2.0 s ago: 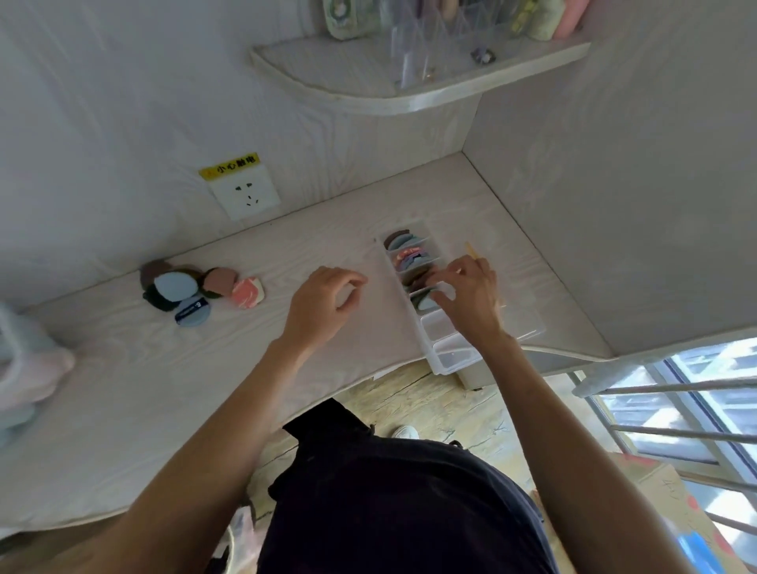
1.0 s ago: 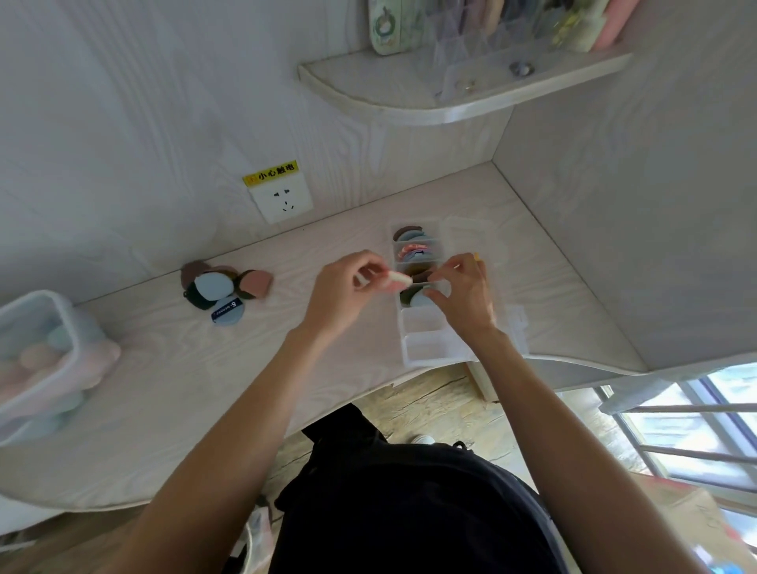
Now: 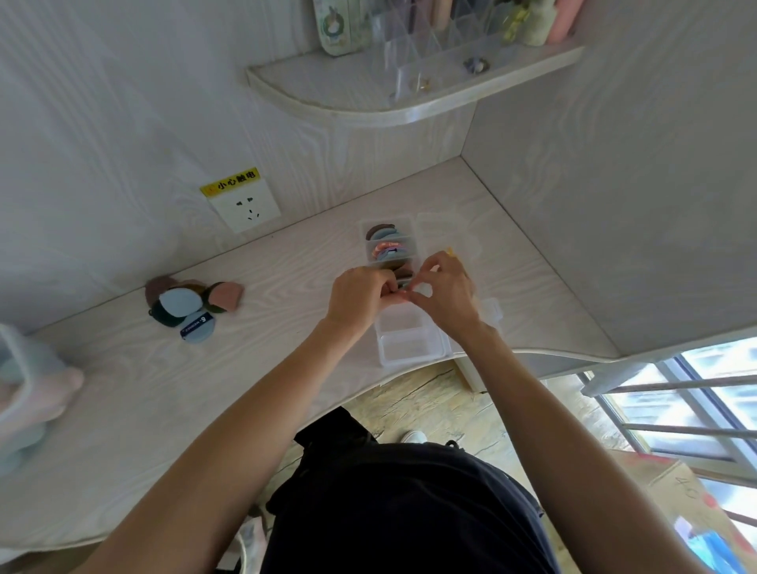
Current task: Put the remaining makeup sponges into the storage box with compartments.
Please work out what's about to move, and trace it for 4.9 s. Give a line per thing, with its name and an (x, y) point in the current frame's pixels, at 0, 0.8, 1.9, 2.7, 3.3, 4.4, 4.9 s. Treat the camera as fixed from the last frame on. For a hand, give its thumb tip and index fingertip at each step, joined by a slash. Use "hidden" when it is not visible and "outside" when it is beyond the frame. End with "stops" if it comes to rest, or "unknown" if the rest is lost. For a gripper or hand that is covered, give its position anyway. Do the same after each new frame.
dusty pink makeup puff: (225, 296) (235, 297) (387, 298) (394, 299) stops
olive green round makeup puff: (212, 301) (212, 301) (212, 301) (212, 301) (212, 301) (212, 301) (236, 309)
left hand: (412, 297)/(394, 290) (233, 297)/(230, 281) (397, 301)/(398, 293) (394, 290)/(390, 289) (403, 289)/(397, 289) (201, 323)/(197, 312) (205, 326)/(180, 318)
right hand: (406, 293)/(411, 288) (398, 300)/(407, 284) (401, 289)/(406, 282) (399, 290)/(404, 282) (400, 288)/(403, 282) (270, 309)/(262, 297) (240, 314)/(244, 294)

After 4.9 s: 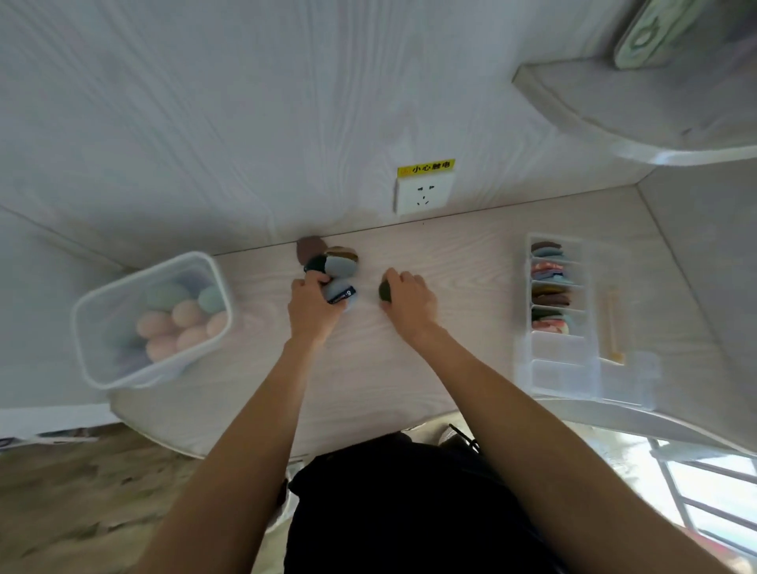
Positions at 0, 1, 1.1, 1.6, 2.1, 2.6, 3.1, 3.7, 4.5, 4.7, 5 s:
olive green round makeup puff: (387, 290) (617, 366) (610, 360) (565, 353) (542, 347) (525, 344) stops
gray-blue puff with black ribbon: (339, 292) (547, 338) (547, 337) (537, 336) (526, 333) stops
light blue makeup puff: (341, 266) (341, 266) (341, 266) (341, 266) (341, 266) (380, 310) (532, 345) (533, 341) (532, 344) (525, 340) (517, 338)
left hand: (351, 297)/(328, 282) (555, 341)/(546, 330) (557, 339)/(546, 327) (544, 341)/(543, 333) (530, 325)/(529, 320) (372, 304)/(358, 285) (520, 337)/(521, 324) (525, 342)/(528, 330) (529, 341)/(522, 329) (524, 330)/(520, 322) (382, 278)/(388, 264)
right hand: (384, 294)/(390, 274) (614, 368)/(617, 357) (617, 367)/(616, 351) (584, 351)/(579, 345) (560, 350)/(563, 343) (546, 338)/(542, 325) (536, 335)/(537, 328) (536, 339)/(539, 329) (539, 330)/(537, 328) (533, 336)/(535, 319) (528, 340)/(530, 326)

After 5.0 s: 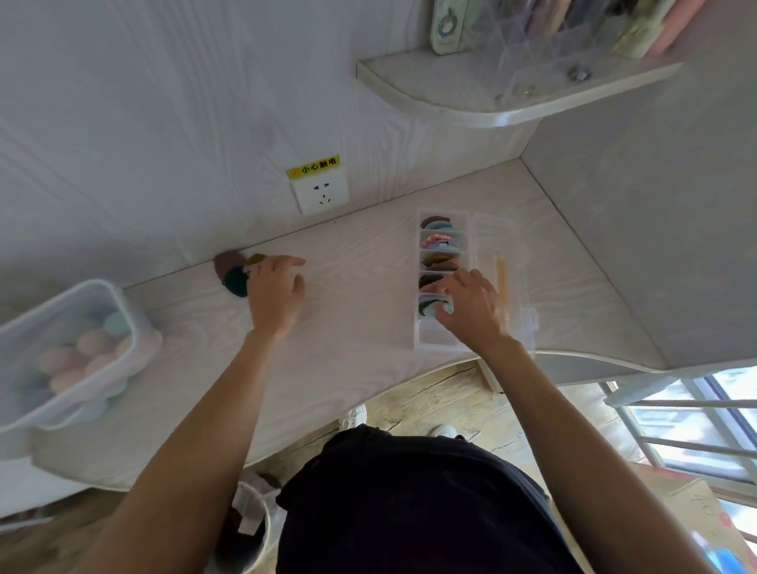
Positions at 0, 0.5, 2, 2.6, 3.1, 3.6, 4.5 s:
mustard brown makeup puff: (257, 262) (295, 267) (434, 308) (440, 312) stops
dark green makeup puff: (237, 281) (237, 281) (237, 281) (237, 281) (244, 299) (232, 307) (463, 342)
mauve brown makeup puff: (228, 263) (228, 263) (228, 263) (228, 263) (228, 263) (278, 286) (517, 332)
left hand: (296, 276)/(301, 262) (294, 269)/(297, 257) (433, 301)/(428, 299) (338, 292)/(345, 281) (255, 310)/(250, 296) (245, 314)/(231, 296) (442, 329)/(442, 316)
right hand: (437, 306)/(438, 293) (435, 302)/(440, 294) (434, 309)/(435, 293) (440, 297)/(438, 293) (277, 277)/(246, 261) (302, 287)/(290, 276) (511, 330)/(513, 317)

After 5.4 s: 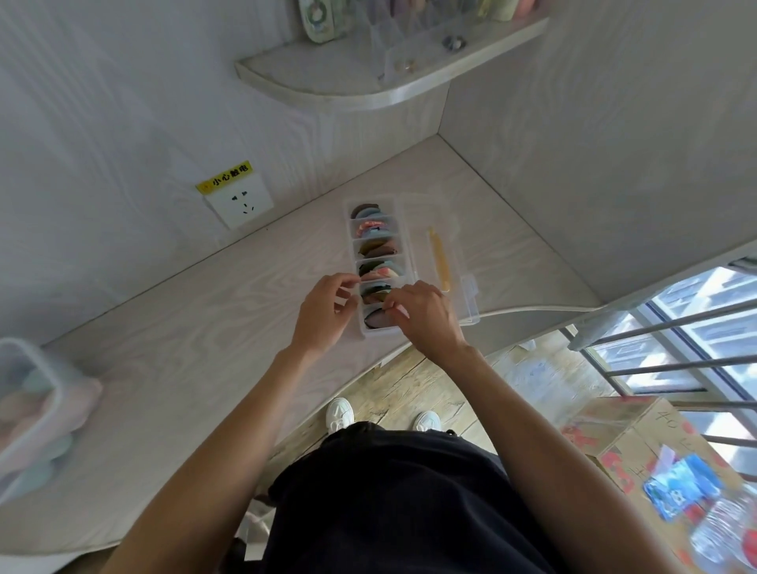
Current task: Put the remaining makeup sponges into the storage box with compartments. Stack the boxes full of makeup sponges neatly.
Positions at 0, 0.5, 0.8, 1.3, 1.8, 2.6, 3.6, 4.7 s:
clear compartment box with yellow handle: (396, 263) (395, 264) (406, 262) (418, 253) (420, 256) (427, 260) (350, 184) (340, 190)
mauve brown makeup puff: (382, 318) (404, 315) (404, 315) hidden hidden hidden hidden hidden
left hand: (356, 296)/(359, 281) (365, 298)/(356, 271) (387, 302)/(371, 273) (388, 257)/(388, 261) (375, 276)/(374, 244) (388, 296)/(384, 271) (323, 231)/(318, 204) outside
right hand: (391, 310)/(389, 311) (426, 294)/(425, 289) (483, 293)/(493, 286) (426, 301)/(427, 273) (478, 302)/(451, 267) (472, 288)/(464, 259) (371, 218)/(374, 170) (20, 373)/(10, 368)

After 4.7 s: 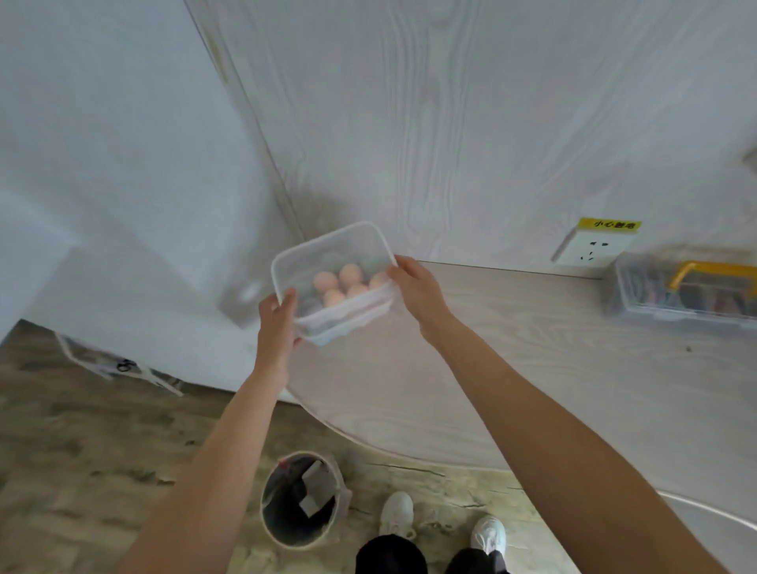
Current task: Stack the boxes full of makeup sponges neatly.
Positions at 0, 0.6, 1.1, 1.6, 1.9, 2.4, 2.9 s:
stacked clear tubs of egg sponges: (337, 284) (439, 292) outside outside outside outside outside
left hand: (292, 288)/(287, 290) (392, 283)/(386, 276) outside outside outside outside outside
right hand: (391, 270)/(382, 262) (494, 306)/(500, 286) outside outside outside outside outside

